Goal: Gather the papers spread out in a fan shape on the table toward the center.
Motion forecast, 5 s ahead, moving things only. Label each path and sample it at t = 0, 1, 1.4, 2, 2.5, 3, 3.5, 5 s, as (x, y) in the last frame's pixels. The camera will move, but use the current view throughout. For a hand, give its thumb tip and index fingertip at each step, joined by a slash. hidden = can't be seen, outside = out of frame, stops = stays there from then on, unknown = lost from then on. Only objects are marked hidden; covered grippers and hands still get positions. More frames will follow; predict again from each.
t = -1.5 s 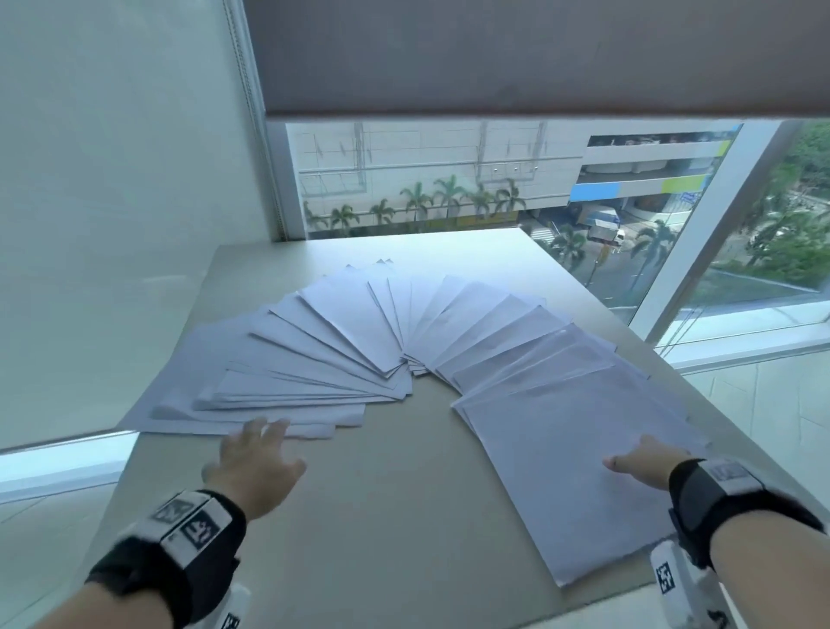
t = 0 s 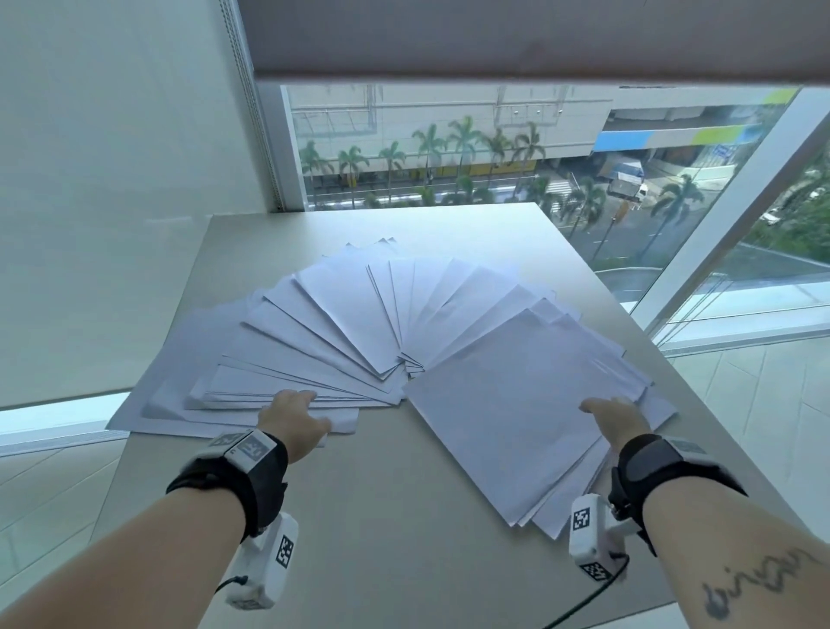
stack of white papers: (415, 357) (419, 348) (409, 349) (396, 356) (386, 365) (374, 370) (367, 380) (345, 409)
left hand: (325, 419)/(311, 392) (363, 382)/(349, 379) (373, 384)/(350, 374) (312, 398)/(236, 394) (303, 424)/(238, 401) (298, 429)/(210, 399) (302, 434)/(216, 407) (256, 459)/(192, 453)
right hand: (578, 408)/(609, 409) (580, 374)/(606, 376) (558, 352)/(567, 364) (512, 358)/(551, 353) (488, 346)/(512, 317) (457, 352)/(492, 321) (436, 350)/(463, 306) (396, 360)/(424, 314)

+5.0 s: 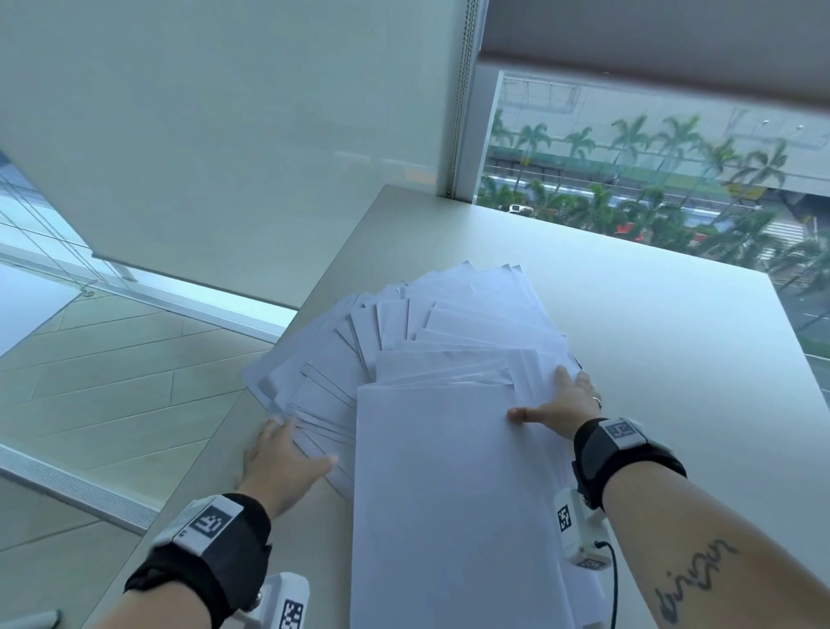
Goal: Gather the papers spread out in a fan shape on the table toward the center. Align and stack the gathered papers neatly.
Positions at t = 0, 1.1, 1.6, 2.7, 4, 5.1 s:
stack of white papers: (434, 428) (430, 422) (426, 421) (395, 451) (388, 443) (383, 444)
left hand: (338, 457)/(292, 416) (332, 408)/(290, 411) (314, 440)/(306, 419) (340, 435)/(284, 421) (305, 397)/(261, 376) (283, 426)/(292, 405)
right hand: (508, 412)/(559, 369) (550, 359)/(574, 365) (537, 361)/(546, 362) (473, 419)/(499, 412) (467, 399)/(474, 371) (471, 386)/(457, 374)

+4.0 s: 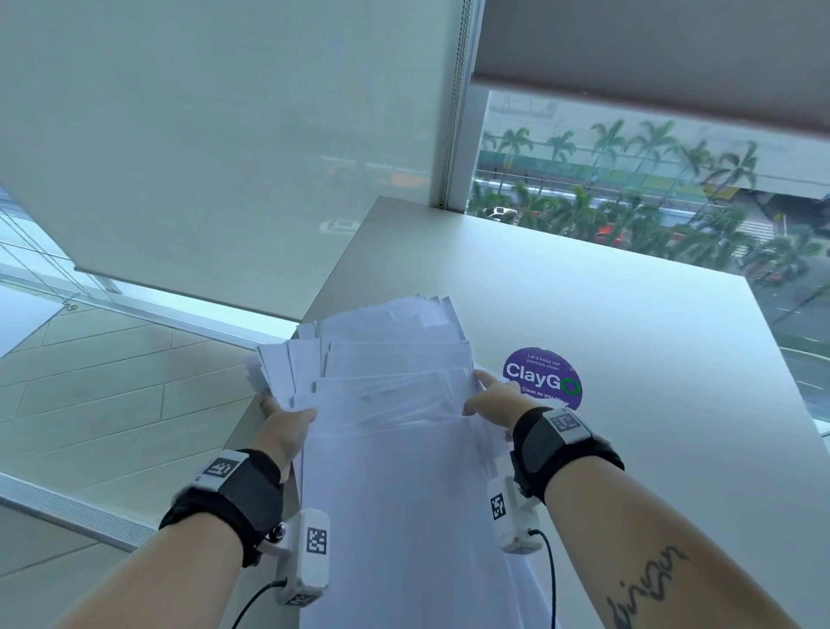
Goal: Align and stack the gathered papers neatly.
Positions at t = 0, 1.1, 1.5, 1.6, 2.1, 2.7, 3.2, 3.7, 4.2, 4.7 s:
stack of white papers: (393, 454) (388, 455) (399, 452) (407, 452) (411, 469) (410, 491) (418, 505) (423, 514) (425, 527) (429, 546)
left hand: (309, 411)/(264, 391) (289, 441)/(296, 419) (284, 438)/(297, 428) (284, 432)/(293, 427) (329, 416)/(310, 428) (350, 481)/(304, 439) (349, 502)/(313, 458) (338, 523)/(315, 469) (326, 526)/(313, 495) (347, 542)/(323, 512)
right hand: (469, 408)/(474, 380) (472, 395)/(457, 383) (488, 398)/(467, 388) (497, 398)/(477, 389) (494, 429)/(482, 426) (507, 476)/(496, 443) (501, 490)/(515, 461) (528, 468)/(526, 461) (539, 478)/(531, 483) (562, 588)/(544, 592)

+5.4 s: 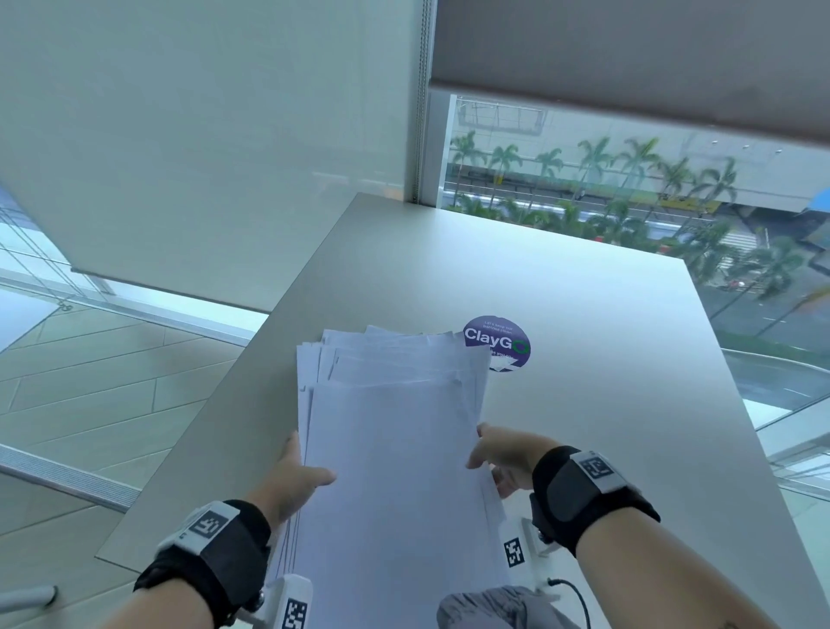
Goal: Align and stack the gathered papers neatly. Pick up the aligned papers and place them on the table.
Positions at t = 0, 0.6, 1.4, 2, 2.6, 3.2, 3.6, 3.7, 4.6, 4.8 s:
stack of white papers: (394, 480) (407, 478) (441, 485) (465, 466) (523, 336) (515, 355) (504, 356) stops
left hand: (333, 475)/(295, 432) (363, 473)/(315, 427) (372, 497)/(377, 481) (401, 460)/(405, 432) (432, 366)/(438, 351) (450, 350)/(444, 322) (450, 366)/(445, 334) (447, 366)/(449, 338) (459, 356)/(452, 319) (451, 349)/(444, 332)
right hand: (476, 466)/(461, 454) (475, 448)/(470, 411) (508, 476)/(514, 468) (526, 473)/(528, 469) (589, 401)/(582, 393) (591, 371)/(600, 350) (575, 385)/(580, 350) (567, 378)/(575, 342) (571, 357)/(582, 323) (567, 351)/(568, 335)

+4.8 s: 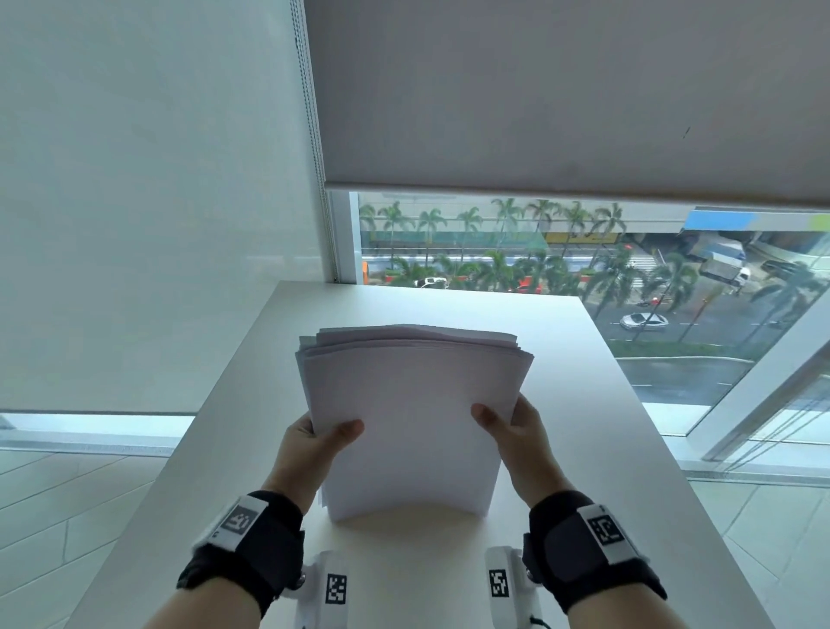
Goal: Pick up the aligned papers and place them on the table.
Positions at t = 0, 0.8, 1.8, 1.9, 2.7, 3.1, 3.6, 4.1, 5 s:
stack of white papers: (412, 421) (431, 437) (430, 440) (428, 445) (428, 450) (428, 456) (424, 444) (415, 447) (434, 416)
left hand: (365, 427)/(360, 410) (348, 346)/(345, 367) (376, 435)/(358, 393) (372, 432)/(357, 394) (339, 370)/(349, 385) (340, 372)/(347, 362) (376, 432)/(361, 384) (363, 425)/(369, 403) (346, 427)/(341, 404)
right hand: (470, 407)/(470, 392) (503, 393)/(569, 328) (494, 434)/(495, 389) (497, 429)/(504, 388) (499, 411)/(503, 355) (506, 419)/(564, 340) (503, 428)/(502, 376) (413, 402)/(408, 327) (534, 402)/(532, 390)

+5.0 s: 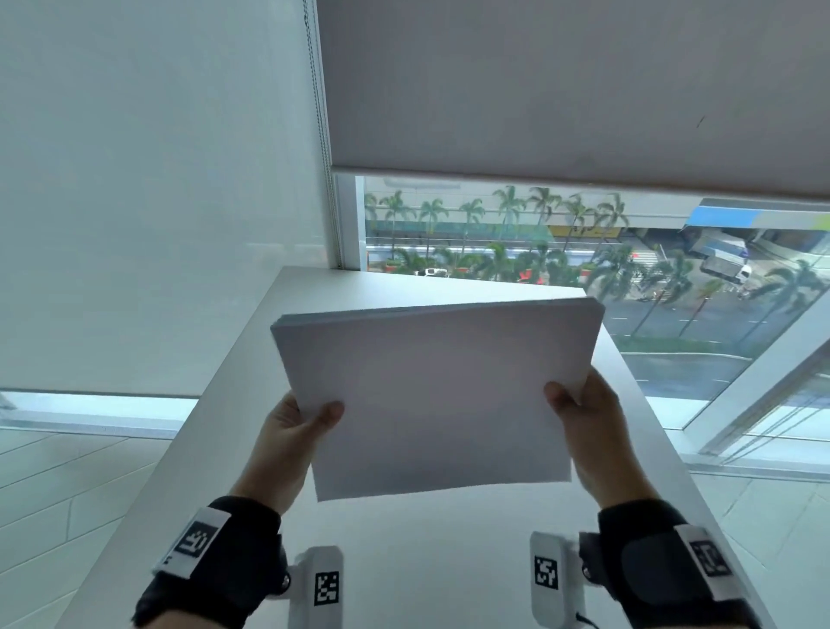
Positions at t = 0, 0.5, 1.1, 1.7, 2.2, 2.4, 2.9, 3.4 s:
stack of white papers: (441, 399) (424, 450) (424, 465) (424, 448) (419, 435) (418, 425) (419, 410) (418, 407)
left hand: (354, 408)/(348, 386) (336, 431)/(333, 424) (309, 389)/(316, 407) (342, 484)/(335, 464) (340, 450)/(331, 449) (341, 440)/(327, 432) (346, 457)/(345, 409) (338, 451)/(338, 432)
right hand: (541, 388)/(539, 376) (508, 446)/(507, 434) (509, 454)/(518, 436) (509, 511)/(509, 514) (496, 482)/(488, 469) (494, 468)/(493, 442) (478, 465)/(486, 432) (490, 465)/(492, 444)

